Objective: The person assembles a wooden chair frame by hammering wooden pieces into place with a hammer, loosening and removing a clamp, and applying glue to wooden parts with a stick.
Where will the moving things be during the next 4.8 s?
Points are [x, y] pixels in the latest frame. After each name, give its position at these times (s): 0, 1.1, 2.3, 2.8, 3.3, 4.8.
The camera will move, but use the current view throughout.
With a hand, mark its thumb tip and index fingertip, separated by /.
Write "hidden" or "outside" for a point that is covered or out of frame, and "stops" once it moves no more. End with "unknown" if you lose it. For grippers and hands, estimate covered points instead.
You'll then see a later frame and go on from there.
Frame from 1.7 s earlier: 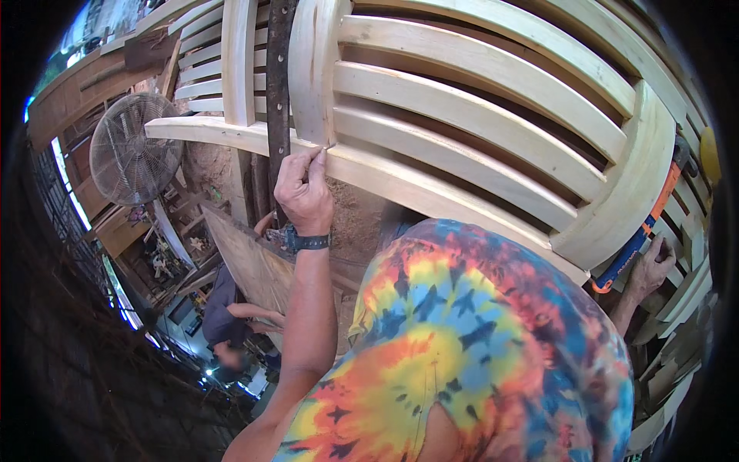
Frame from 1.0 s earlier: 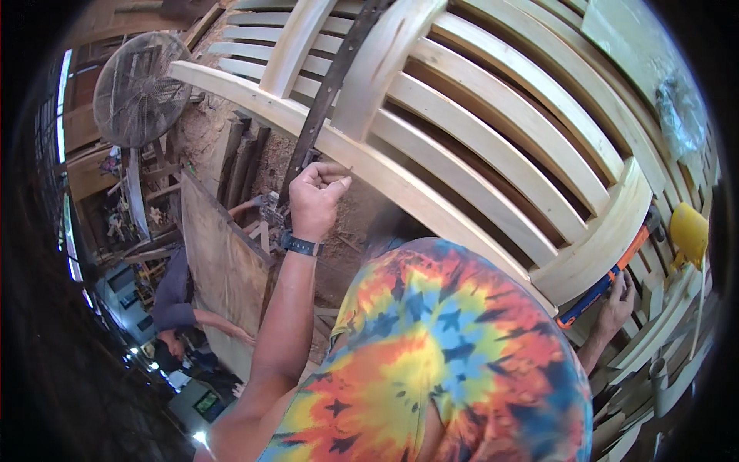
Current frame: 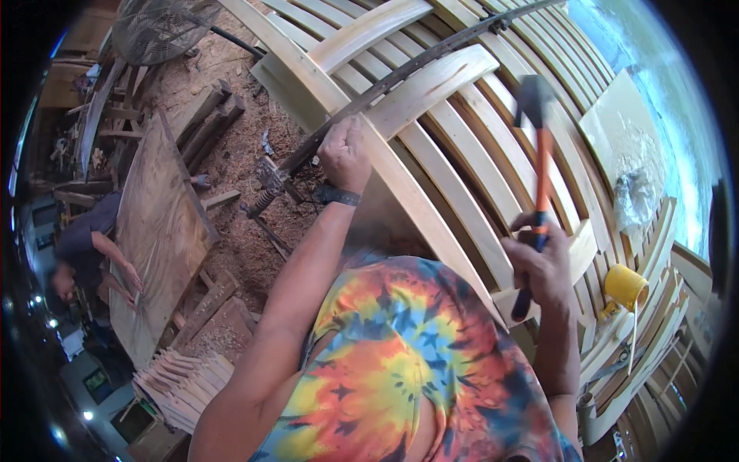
orange and blue claw hammer: [542, 196] [428, 170] [471, 174] [425, 160] [470, 180] [475, 210]
left hand: [355, 117]/[353, 114] [359, 121]/[358, 116] [412, 164]/[406, 168] [412, 161]/[405, 165] [367, 204]/[364, 196] [366, 126]/[359, 133]
right hand: [508, 242]/[516, 228] [419, 180]/[441, 182] [428, 183]/[437, 191] [430, 178]/[445, 176] [458, 200]/[477, 207] [458, 231]/[474, 236]

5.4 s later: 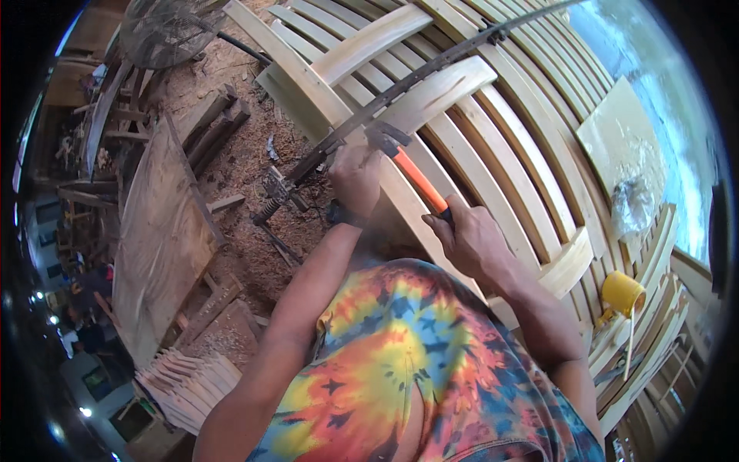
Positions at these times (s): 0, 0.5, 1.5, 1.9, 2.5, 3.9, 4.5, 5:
orange and blue claw hammer: [433, 198] [451, 198] [513, 273] [473, 273] [423, 219] [406, 208] [526, 315] [557, 334]
left hand: [376, 148]/[372, 146] [381, 157]/[371, 149] [411, 192]/[411, 192] [413, 194]/[411, 193] [417, 191]/[411, 188] [407, 184]/[405, 183] [366, 154]/[381, 146] [350, 206]/[386, 206]
right hand: [429, 217]/[453, 216] [444, 224]/[457, 217] [435, 263]/[436, 269] [394, 263]/[401, 269] [394, 246]/[403, 261] [384, 232]/[397, 254] [499, 327]/[497, 337] [538, 345]/[537, 347]

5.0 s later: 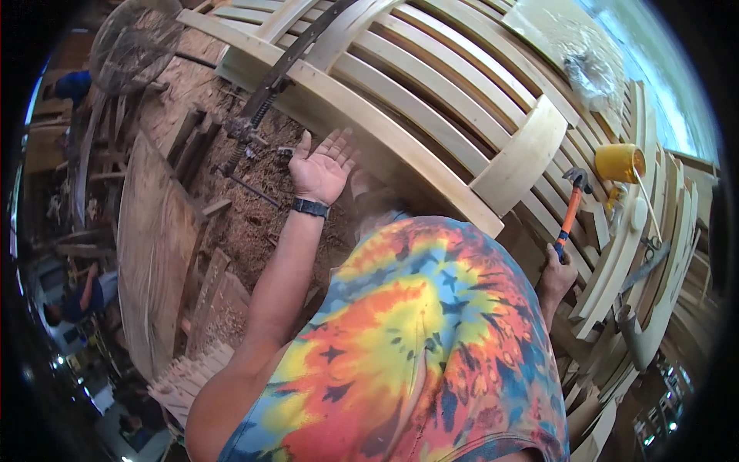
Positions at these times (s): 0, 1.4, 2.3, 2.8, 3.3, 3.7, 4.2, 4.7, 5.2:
long metal bar clamp: [314, 32] [319, 13] [331, 16] [326, 13] [342, 22] [337, 22] [340, 14] [339, 11] [340, 5]
left hand: [304, 130]/[340, 127] [233, 134]/[222, 131] [262, 153]/[263, 152] [263, 152]/[259, 155] [252, 155]/[264, 155] [236, 170]/[248, 169] [234, 131]/[252, 132] [218, 121]/[240, 124] [204, 125]/[226, 134]
right hand: [550, 242]/[550, 247] [357, 229]/[365, 217] [220, 194]/[216, 202] [193, 182]/[207, 197] [159, 158]/[176, 152] [226, 169]/[237, 161] [318, 66]/[341, 61] outside/[353, 3] outside

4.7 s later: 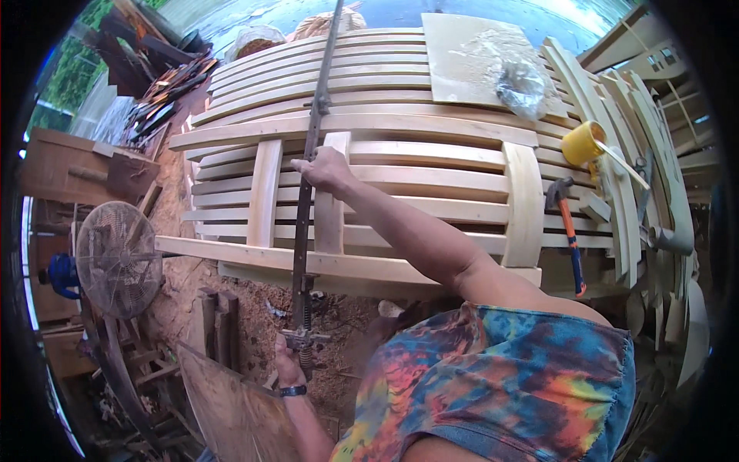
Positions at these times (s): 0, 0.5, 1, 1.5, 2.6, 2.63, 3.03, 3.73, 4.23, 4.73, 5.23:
long metal bar clamp: [307, 185] [305, 178] [370, 170] [472, 200] [503, 220] [504, 219] [489, 218] [476, 208] [491, 215] [491, 212] [497, 215]
left hand: [273, 335]/[290, 325] [273, 352]/[293, 346] [355, 345]/[359, 333] [429, 345]/[420, 332] [473, 350]/[482, 347] [472, 351]/[482, 346] [471, 357]/[474, 347] [465, 341]/[447, 324] [472, 326]/[474, 325] [498, 300]/[478, 285] [476, 298]/[469, 286]
right hand: [293, 160]/[313, 169] [287, 138]/[300, 151] [350, 105]/[357, 108] [469, 132]/[469, 140] [499, 131]/[506, 143] [501, 135]/[510, 147] [529, 232]/[537, 238] [469, 368]/[470, 345] [444, 365]/[429, 354] [432, 360]/[415, 365] [444, 378]/[439, 390]

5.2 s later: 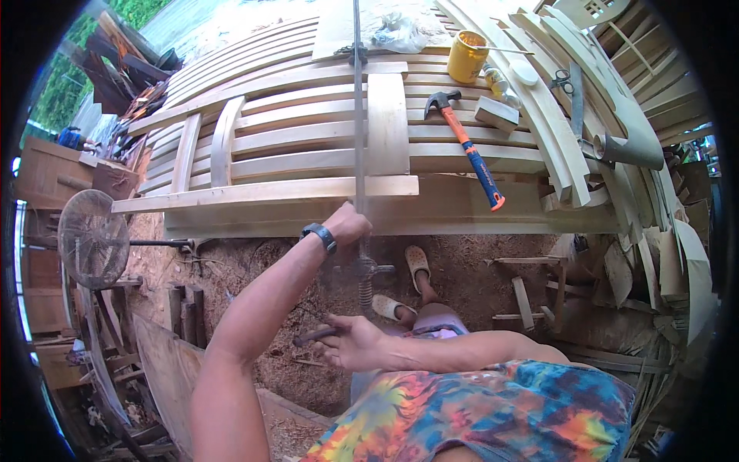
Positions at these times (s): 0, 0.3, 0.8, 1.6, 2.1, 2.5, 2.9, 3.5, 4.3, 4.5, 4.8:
long metal bar clamp: [359, 129] [359, 129] [358, 128] [360, 128] [358, 130] [358, 129] [357, 128] [366, 110] [364, 120] [361, 120] [351, 115]
left hand: [365, 228]/[360, 217] [368, 229]/[362, 219] [370, 232]/[368, 218] [370, 254]/[367, 250] [368, 255]/[367, 247] [367, 258]/[365, 246] [368, 257]/[363, 251] [370, 257]/[359, 252] [373, 256]/[356, 255] [376, 256]/[356, 250] [328, 250]/[317, 246]
right hand: [330, 314]/[320, 326] [342, 308]/[332, 319] [417, 325]/[413, 334] [419, 308]/[420, 300] [389, 304]/[384, 291] [380, 299]/[380, 289] [386, 301]/[375, 290] [489, 146]/[488, 139] [582, 138]/[558, 157] [607, 141]/[576, 146] [412, 177]/[408, 174]

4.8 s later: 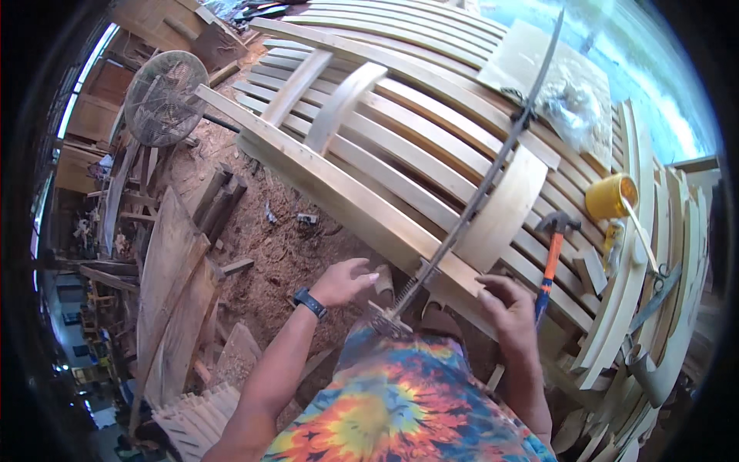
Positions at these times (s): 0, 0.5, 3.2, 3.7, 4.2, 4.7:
long metal bar clamp: [480, 194] [487, 188] [399, 153] [402, 179] [376, 226] [464, 20]
slatted wooden chair frame: [349, 111] [349, 111] [454, 8] [517, 115] [531, 144] [566, 62]
left hand: [375, 278]/[368, 260] [291, 174]/[298, 174] unknown
right hand: [483, 302]/[484, 288] [401, 294]/[432, 279] [356, 232]/[407, 186] [385, 217]/[409, 192] [394, 220]/[415, 193] [403, 228]/[410, 202]

